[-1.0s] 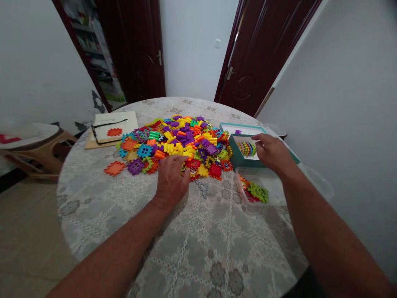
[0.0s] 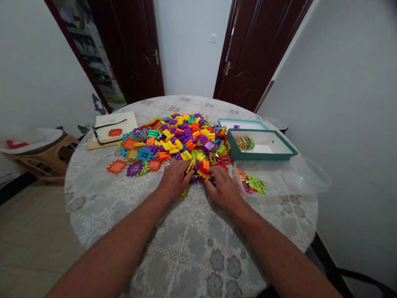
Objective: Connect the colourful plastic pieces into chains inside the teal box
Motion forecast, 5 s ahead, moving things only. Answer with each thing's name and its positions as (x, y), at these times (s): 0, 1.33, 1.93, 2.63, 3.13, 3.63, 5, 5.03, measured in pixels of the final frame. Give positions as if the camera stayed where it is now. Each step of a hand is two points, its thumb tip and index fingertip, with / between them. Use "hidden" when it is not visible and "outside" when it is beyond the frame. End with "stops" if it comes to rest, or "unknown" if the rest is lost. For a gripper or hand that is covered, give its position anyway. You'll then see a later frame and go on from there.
stack of yellow plastic pieces: (204, 173) (209, 168) (205, 171) (203, 175) (202, 175) (201, 195) (204, 189) (205, 189)
purple square plastic piece: (169, 167) (169, 167) (169, 167) (169, 167) (169, 167) (169, 167) (195, 181) (196, 181)
left hand: (193, 172)/(192, 167) (189, 167)/(186, 170) (202, 176)/(200, 174) (201, 185)/(204, 177) (203, 185)/(204, 179) (185, 172)/(186, 168) (191, 179)/(194, 179) (193, 180)/(195, 180)
right hand: (207, 181)/(205, 173) (217, 167)/(215, 166) (215, 167)/(212, 167) (212, 174)/(207, 168) (210, 180)/(205, 168) (204, 199)/(206, 194) (209, 195)/(205, 188) (210, 195)/(206, 188)

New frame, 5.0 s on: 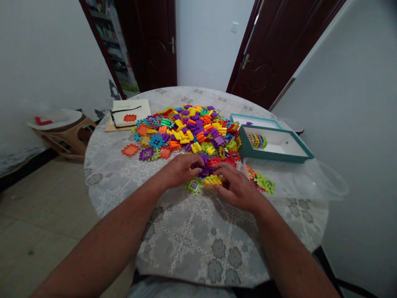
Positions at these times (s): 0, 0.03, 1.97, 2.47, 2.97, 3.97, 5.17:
stack of yellow plastic pieces: (213, 180) (214, 180) (274, 143) (266, 140) stops
lime green square piece with white centre: (194, 186) (194, 186) (194, 186) (194, 186) (194, 186) (197, 191) (206, 187)
purple square plastic piece: (203, 172) (204, 172) (203, 163) stops
left hand: (200, 170)/(203, 170) (201, 171)/(204, 171) (203, 173)/(207, 174) (203, 173)/(206, 173) (200, 166)/(202, 166) (190, 162)/(192, 161) (196, 154)/(194, 141)
right hand: (217, 187)/(213, 179) (218, 187)/(214, 179) (270, 141)/(272, 143) (261, 130)/(264, 129) (283, 125)/(282, 131) (195, 197)/(196, 184) (204, 193)/(204, 177)

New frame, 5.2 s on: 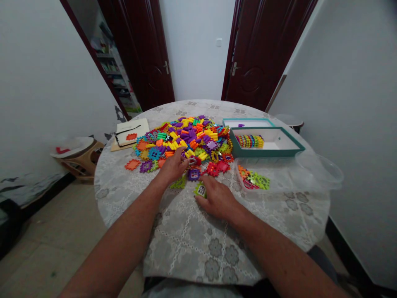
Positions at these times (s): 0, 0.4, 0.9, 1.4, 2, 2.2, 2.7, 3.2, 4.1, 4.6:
lime green square piece with white centre: (201, 190) (202, 188) (201, 185) (200, 183) (199, 184) (200, 188) (202, 189) (205, 179) (201, 184) (201, 186)
purple square plastic piece: (194, 175) (194, 175) (195, 176) (195, 174) (196, 181) (200, 184) (200, 184) (205, 175) (202, 178) (201, 182)
left hand: (189, 160)/(187, 149) (188, 162)/(190, 159) (194, 176)/(197, 174) (195, 178)/(201, 174) (196, 189)/(201, 184) (194, 176)/(197, 173) (196, 175)/(198, 172) (194, 165)/(195, 169) (196, 186)/(204, 180) (201, 177)/(203, 181)
right hand: (199, 196)/(199, 181) (200, 193)/(199, 177) (199, 191)/(198, 175) (200, 191)/(198, 175) (202, 191)/(198, 178) (204, 191)/(203, 189) (206, 192)/(204, 190) (207, 181)/(204, 177) (204, 188)/(199, 176) (207, 190)/(199, 177)

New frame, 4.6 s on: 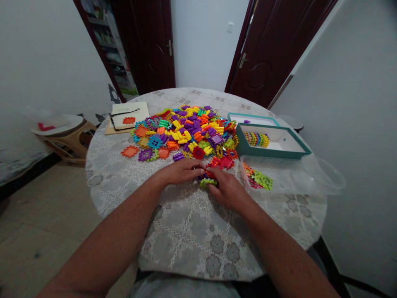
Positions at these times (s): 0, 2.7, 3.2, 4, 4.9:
lime green square piece with white centre: (208, 182) (269, 140) stops
stack of red plastic pieces: (216, 162) (216, 162) (213, 164) (206, 166) (216, 170)
left hand: (207, 172)/(208, 176) (196, 157)/(197, 158) (198, 164)/(200, 159) (202, 168)/(200, 169) (197, 164)/(197, 161)
right hand: (210, 186)/(204, 171) (272, 123)/(263, 129) (215, 177)/(213, 163) (211, 180)/(204, 173) (219, 174)/(216, 161)

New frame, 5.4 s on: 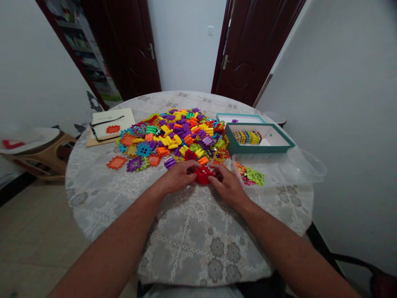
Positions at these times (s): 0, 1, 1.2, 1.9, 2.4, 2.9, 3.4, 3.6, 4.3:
stack of red plastic pieces: (203, 175) (205, 179) (206, 179) (204, 183) (205, 184) (204, 178) (205, 182) (205, 182) (208, 179)
left hand: (198, 178)/(204, 173) (198, 179)/(208, 168) (198, 175)/(207, 166) (193, 168)/(198, 156) (193, 167)/(195, 157) (199, 171)/(204, 167) (203, 178)/(206, 181) (203, 180)/(205, 181) (208, 180)/(211, 172)
right hand: (210, 178)/(208, 167) (208, 181)/(205, 174) (208, 181)/(206, 175) (206, 184)/(204, 182) (205, 184)/(202, 184) (209, 183)/(202, 178) (209, 187)/(203, 181) (208, 188)/(203, 180) (208, 186)/(206, 182)

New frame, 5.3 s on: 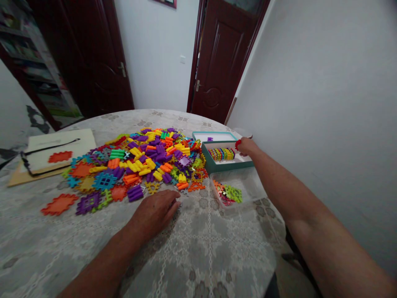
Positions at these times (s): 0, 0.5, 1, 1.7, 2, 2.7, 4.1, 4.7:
small lime green plastic piece: hidden hidden hidden hidden hidden hidden (160, 208) (176, 215)
left hand: (178, 202)/(180, 199) (177, 204)/(180, 201) (177, 204)/(179, 200) (176, 205)/(180, 202) (176, 205)/(180, 202) (171, 194)/(174, 192) (155, 214)/(156, 216) (172, 221)/(171, 229)

